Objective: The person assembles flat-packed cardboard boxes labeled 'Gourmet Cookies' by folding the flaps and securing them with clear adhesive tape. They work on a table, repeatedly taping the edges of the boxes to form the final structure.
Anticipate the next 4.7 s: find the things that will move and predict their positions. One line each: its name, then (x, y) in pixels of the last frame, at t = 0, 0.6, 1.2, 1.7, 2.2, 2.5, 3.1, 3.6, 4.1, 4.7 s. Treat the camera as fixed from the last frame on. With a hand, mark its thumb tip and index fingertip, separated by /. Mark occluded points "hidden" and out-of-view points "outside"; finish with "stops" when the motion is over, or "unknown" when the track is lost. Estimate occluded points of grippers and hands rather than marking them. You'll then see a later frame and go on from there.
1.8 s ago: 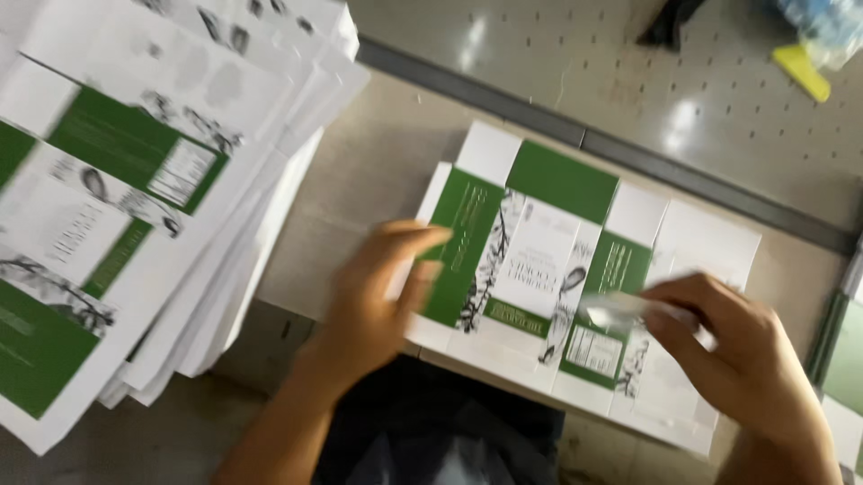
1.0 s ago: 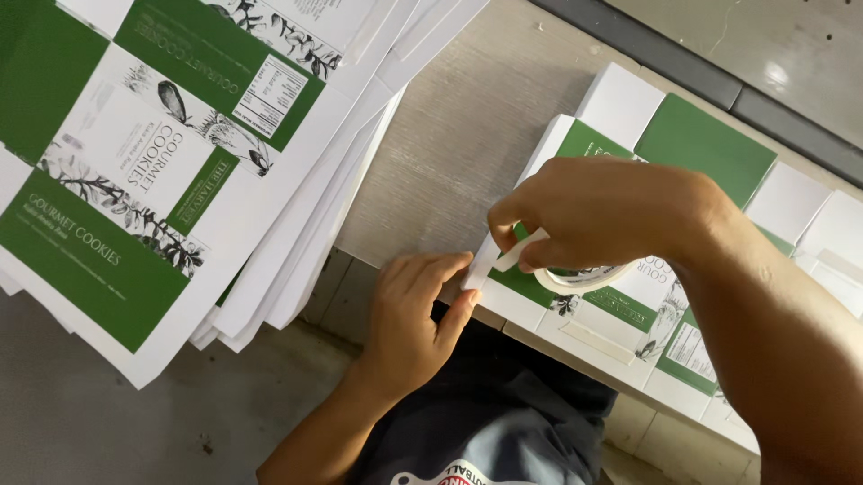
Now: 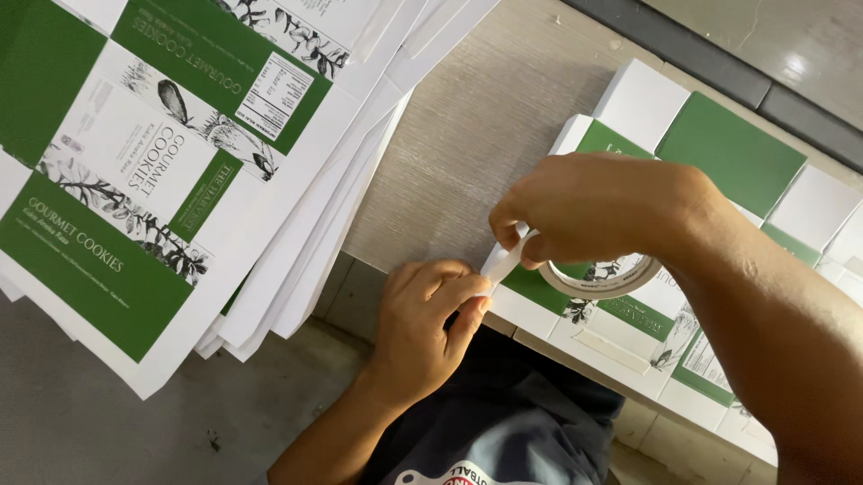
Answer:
roll of white adhesive tape: (599, 259) (594, 251) (592, 249) (647, 148) (640, 154) (636, 151) (653, 131) (650, 114) (590, 34) outside
left hand: (480, 294)/(487, 290) (482, 293)/(490, 287) (481, 294)/(498, 279) (487, 293)/(498, 285) (488, 292)/(494, 296) (485, 292)/(501, 282) (552, 191)/(558, 156) (536, 201)/(573, 139) (522, 211)/(521, 211) (562, 211)/(568, 126)
right hand: (529, 260)/(522, 257) (529, 253)/(527, 255) (533, 250)/(522, 251) (567, 157)/(605, 149) (562, 159)/(619, 138) (556, 158)/(610, 131) (583, 119)/(581, 98) (597, 97)/(582, 95) (457, 67)/(453, 85) (695, 476)/(643, 442)

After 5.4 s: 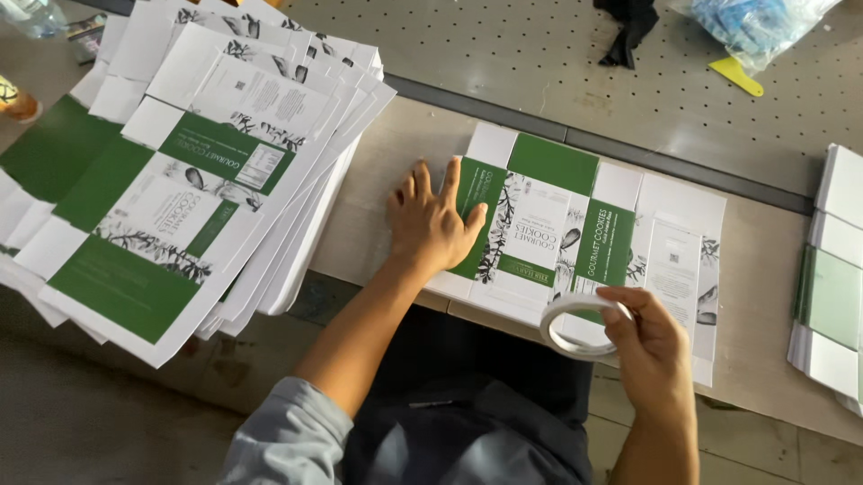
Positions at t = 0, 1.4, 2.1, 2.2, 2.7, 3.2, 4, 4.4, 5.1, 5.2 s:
roll of white adhesive tape: (587, 326) (622, 356) (559, 344) (550, 342) (536, 338) (542, 334) (606, 356) (605, 358) (652, 464) (666, 465)
flat green and white cookie box: (576, 240) (229, 108) (199, 173) stops
left hand: (483, 204)/(452, 156) (158, 266)/(138, 248) (460, 292)/(462, 256) (490, 285)/(495, 259) (491, 281)/(495, 267) (503, 279)/(494, 268) (501, 283)/(497, 265) (511, 289)/(511, 261) (560, 305)/(528, 272) (564, 302)/(526, 269)
right hand: (610, 311)/(599, 297) (668, 349)/(657, 327) (558, 317)/(549, 305) (546, 307)/(531, 296) (525, 288)/(514, 285) (528, 285)/(510, 284) (581, 314)/(547, 316) (581, 315)/(546, 315) (615, 424)/(601, 424) (650, 429)/(615, 390)

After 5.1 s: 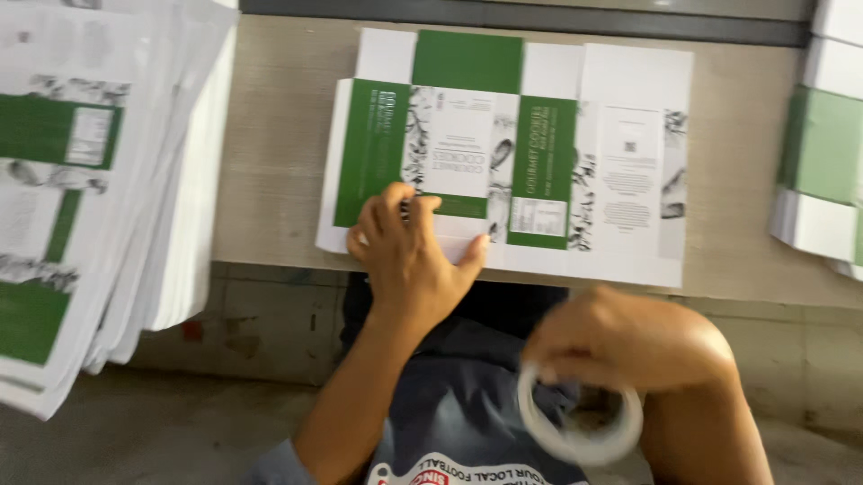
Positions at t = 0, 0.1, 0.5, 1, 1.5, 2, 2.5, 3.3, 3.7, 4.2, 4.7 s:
roll of white adhesive tape: (580, 408) (595, 406) (677, 309) (669, 301) (695, 301) (722, 311) (721, 311) (760, 306) (676, 149) (673, 132) (671, 132)
left hand: (479, 239)/(432, 209) (481, 235)/(429, 207) (570, 237)/(574, 212) (568, 242)/(572, 220) (593, 247)/(573, 219) (593, 250)/(574, 221) (614, 258)/(635, 219) (644, 234)/(628, 200) (583, 86)/(588, 78) (585, 79)/(583, 79) (586, 74)/(584, 78)
right hand: (535, 372)/(526, 370) (577, 368)/(540, 329) (657, 278)/(634, 260) (649, 250)/(622, 253) (668, 261)/(633, 255) (685, 266)/(644, 264) (682, 267)/(642, 262) (786, 275)/(747, 250) (663, 105)/(649, 98) (640, 92)/(629, 95) (637, 91)/(624, 103)

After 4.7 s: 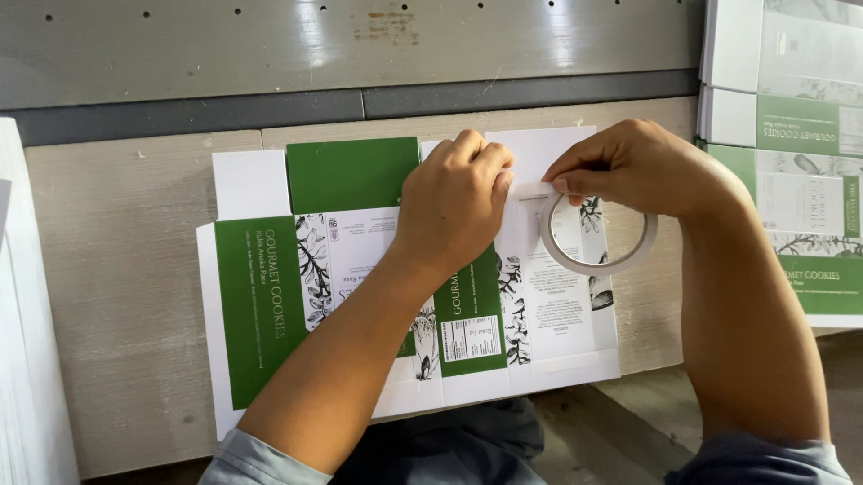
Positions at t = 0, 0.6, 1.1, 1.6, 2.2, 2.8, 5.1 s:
roll of white adhesive tape: (599, 225) (598, 223) (638, 218) (637, 219) (637, 215) (673, 281) (605, 300)
left hand: (502, 172)/(501, 175) (516, 184)/(504, 167) (512, 183)/(503, 167) (511, 181)/(502, 169) (560, 184)/(572, 104) (582, 179)/(564, 111) unknown
right hand: (558, 183)/(546, 190) (554, 181)/(546, 190) (568, 185)/(607, 197) (566, 178)/(607, 194) (592, 172)/(600, 180) (657, 238)/(632, 238) (636, 276)/(624, 255)

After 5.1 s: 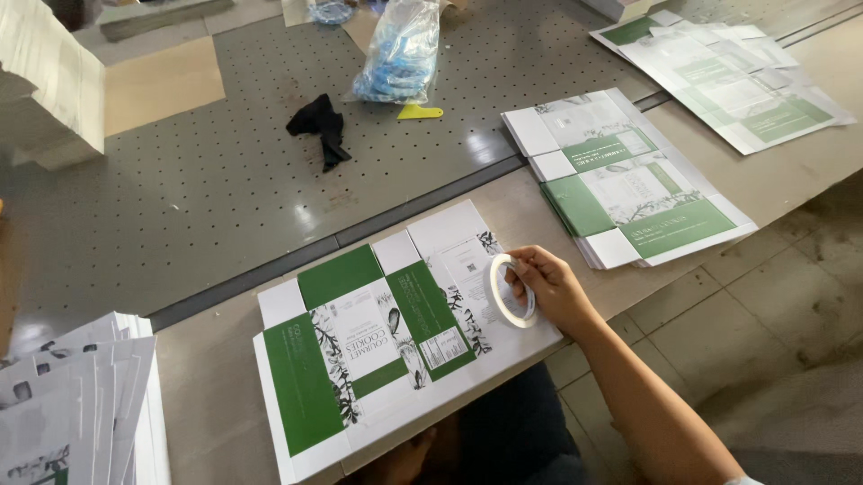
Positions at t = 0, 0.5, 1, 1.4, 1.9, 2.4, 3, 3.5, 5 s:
roll of white adhesive tape: (512, 290) (521, 284) (498, 294) (393, 360) (331, 384) (289, 394) (282, 398) (280, 398) (281, 328)
right hand: (518, 265)/(506, 258) (520, 264)/(506, 257) (506, 264)/(493, 263) (379, 334)/(369, 339) (293, 384)/(300, 392) (254, 434)/(265, 437) (247, 424)/(270, 437) (246, 428)/(264, 437) (253, 375)/(263, 341)

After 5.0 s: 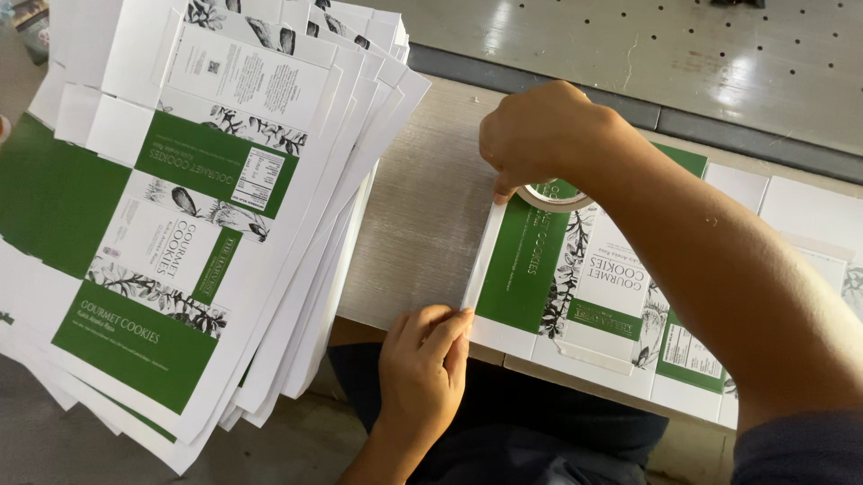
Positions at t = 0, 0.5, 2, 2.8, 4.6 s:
roll of white adhesive tape: (557, 179) (547, 184) (740, 352) (707, 465) (738, 411)
flat green and white cookie box: (663, 280) (663, 280) (663, 280) (653, 279) (313, 208)
left hand: (461, 322)/(470, 311) (505, 240)/(500, 215) (522, 247)/(500, 187) (509, 235)/(474, 197) (348, 351)/(299, 298)
right hand: (493, 202)/(523, 174) (497, 202)/(508, 157) (811, 345)/(784, 318) (724, 451)/(703, 398) (779, 410)/(781, 374)

